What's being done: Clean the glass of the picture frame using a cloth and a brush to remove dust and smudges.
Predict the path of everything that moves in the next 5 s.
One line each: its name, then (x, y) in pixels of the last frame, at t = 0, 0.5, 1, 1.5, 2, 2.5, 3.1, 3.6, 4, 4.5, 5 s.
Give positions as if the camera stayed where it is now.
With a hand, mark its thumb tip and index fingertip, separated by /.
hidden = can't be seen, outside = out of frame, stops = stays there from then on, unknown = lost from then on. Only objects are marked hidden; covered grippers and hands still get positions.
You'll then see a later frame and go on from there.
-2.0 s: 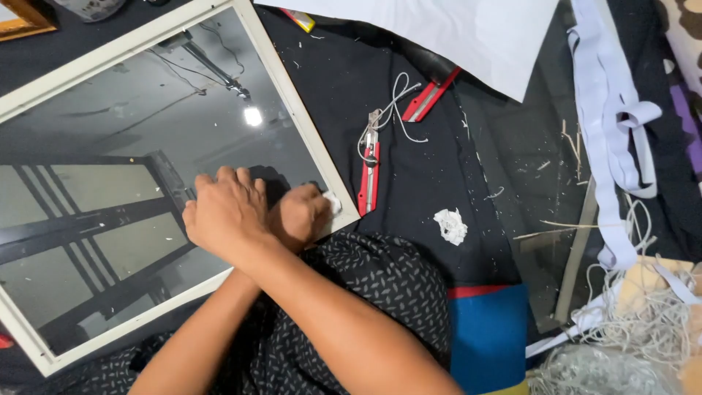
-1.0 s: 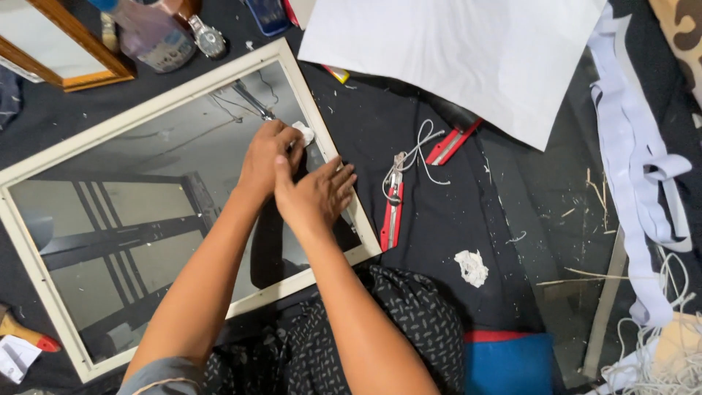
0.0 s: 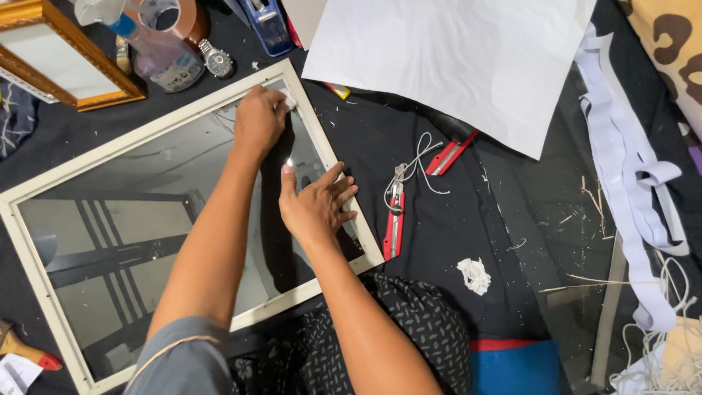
small white wiping cloth: (288, 100) (291, 130) (294, 159) (272, 130) (324, 283) (249, 103) (316, 287) (231, 108) (274, 219) (265, 202) (231, 128)
left hand: (283, 107)/(283, 102) (309, 184)/(308, 187) (292, 169)/(292, 166) (269, 138)/(268, 134) (316, 286)/(314, 286) (242, 107)/(242, 107) (306, 289)/(303, 294) (223, 110)/(219, 112) (268, 231)/(264, 232) (257, 210)/(253, 211) (221, 139)/(221, 144)
right hand: (289, 164)/(342, 169) (303, 154)/(347, 161) (292, 165)/(342, 158) (286, 178)/(334, 159) (288, 181)/(335, 170) (302, 198)/(333, 169) (292, 190)/(330, 175) (291, 187)/(332, 170) (287, 187)/(328, 173) stops

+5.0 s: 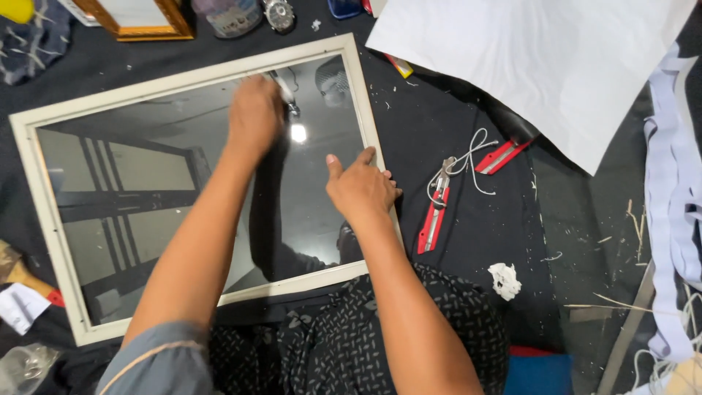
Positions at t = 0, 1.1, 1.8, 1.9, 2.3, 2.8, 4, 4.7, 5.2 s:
small white wiping cloth: (283, 89) (242, 80) (286, 254) (271, 203) (226, 82) (274, 266) (262, 283) (265, 231) (249, 277)
left hand: (271, 98)/(271, 103) (232, 86)/(233, 86) (276, 262)/(276, 263) (260, 216)/(259, 213) (216, 90)/(217, 88) (269, 276)/(267, 275) (254, 291)/(250, 297) (257, 240)/(262, 225) outside
right hand: (333, 157)/(377, 149) (331, 159)/(372, 151) (330, 166)/(374, 157) (329, 167)/(374, 157) (328, 160)/(373, 154) (327, 166)/(371, 159) (325, 169)/(362, 163) (271, 234)/(274, 219) (264, 277)/(246, 277)

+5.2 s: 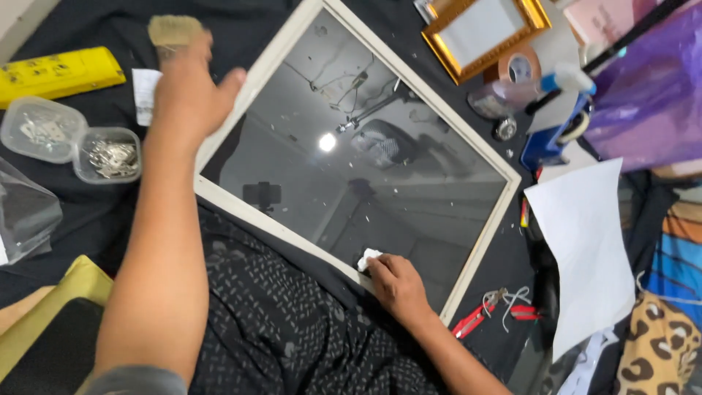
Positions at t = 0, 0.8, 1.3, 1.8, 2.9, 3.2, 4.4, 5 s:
small white wiping cloth: (367, 260) (378, 186) (392, 140) (388, 139) (382, 114) (316, 227) (352, 169) (336, 172)
left hand: (240, 71)/(209, 36) (272, 115)/(243, 90) (285, 111)/(252, 94) (277, 104)/(251, 99) (276, 110)/(261, 100) (286, 116)/(269, 107) (299, 110)/(273, 102) (296, 107)/(270, 101)
right hand: (377, 269)/(370, 259) (389, 191)/(383, 198) (395, 146)/(397, 153) (392, 147)/(392, 155) (387, 124)/(386, 131) (317, 237)/(322, 244) (358, 175)/(353, 169) (345, 179)/(339, 171)

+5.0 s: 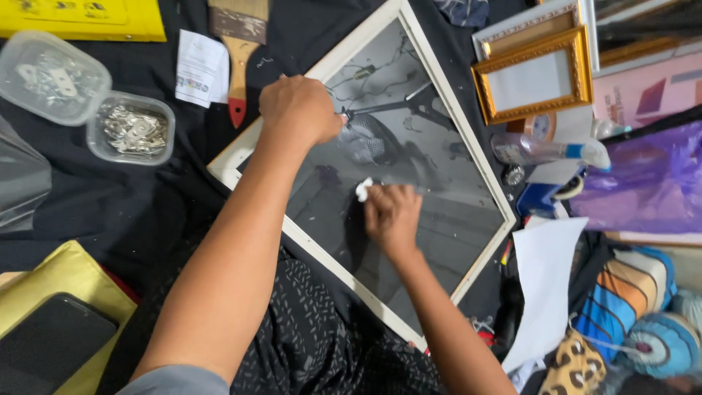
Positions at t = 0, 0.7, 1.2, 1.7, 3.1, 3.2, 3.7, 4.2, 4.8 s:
small white wiping cloth: (363, 190) (425, 92) (283, 202) (308, 132) (397, 15) (398, 16) (341, 77) (299, 138) (366, 192)
left hand: (345, 118)/(313, 101) (314, 112)/(303, 98) (303, 94)/(295, 93) (294, 86)/(284, 82) (289, 100)/(297, 94) (294, 102)/(298, 91) (295, 101)/(297, 89) (289, 98)/(295, 88) (303, 108)/(300, 93)
right hand: (370, 199)/(367, 189) (430, 99)/(432, 105) (289, 227)/(301, 216) (319, 146)/(314, 152) (407, 23)/(399, 22) (405, 20)/(399, 19) (337, 86)/(335, 84) (295, 150)/(295, 148) (371, 209)/(370, 204)

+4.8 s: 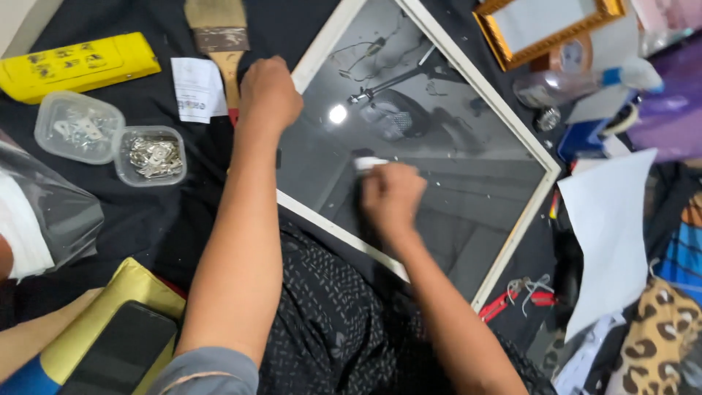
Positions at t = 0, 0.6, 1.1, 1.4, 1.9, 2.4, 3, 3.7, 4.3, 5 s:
small white wiping cloth: (369, 163) (454, 263) (393, 274) (221, 203) (192, 229) stops
wooden paintbrush with red handle tip: (224, 52) (224, 52) (224, 52) (224, 52) (224, 52) (207, 50) (233, 26) (501, 310) (420, 261) (316, 192)
left hand: (287, 96)/(282, 82) (407, 208)/(404, 185) (402, 304)/(401, 282) (228, 230)/(231, 221) (217, 149)/(198, 151) (238, 114)/(209, 115) (256, 115)/(255, 128) (378, 332)/(371, 293) (382, 330)/(376, 306) (402, 319)/(397, 297)
right hand: (374, 180)/(372, 174) (464, 273)/(461, 267) (425, 314)/(418, 293) (420, 294)/(413, 281) (466, 319)/(456, 304) (454, 251)/(448, 242) (454, 258)/(457, 239) (501, 315)/(497, 307) (426, 254)/(430, 264) (309, 189)/(319, 199)

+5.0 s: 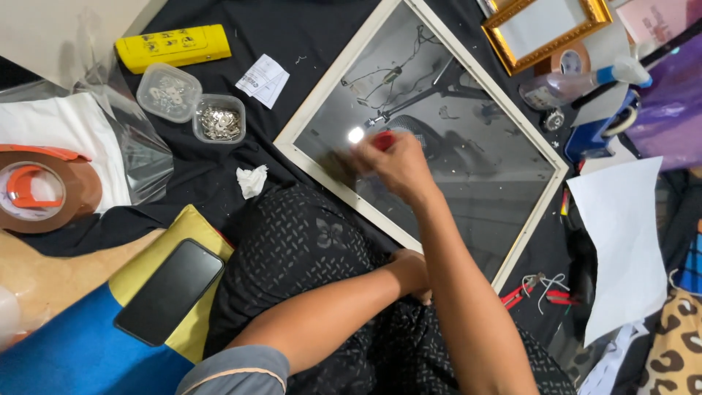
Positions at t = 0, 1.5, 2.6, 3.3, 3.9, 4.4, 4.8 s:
wooden paintbrush with red handle tip: (356, 157) (388, 56) (442, 10) (498, 112) (523, 257) (463, 236) (393, 162)
left hand: (425, 295)/(420, 277) (326, 58)/(305, 51) (337, 4)/(327, 9) (354, 23)/(339, 23) (463, 160)/(462, 133) (439, 235)/(450, 231) (372, 159)/(372, 156)
right hand: (354, 147)/(361, 160) (400, 71)/(393, 64) (446, 15)/(449, 6) (503, 118)/(509, 118) (541, 256)/(535, 260) (487, 257)/(493, 236) (563, 238)/(555, 235)

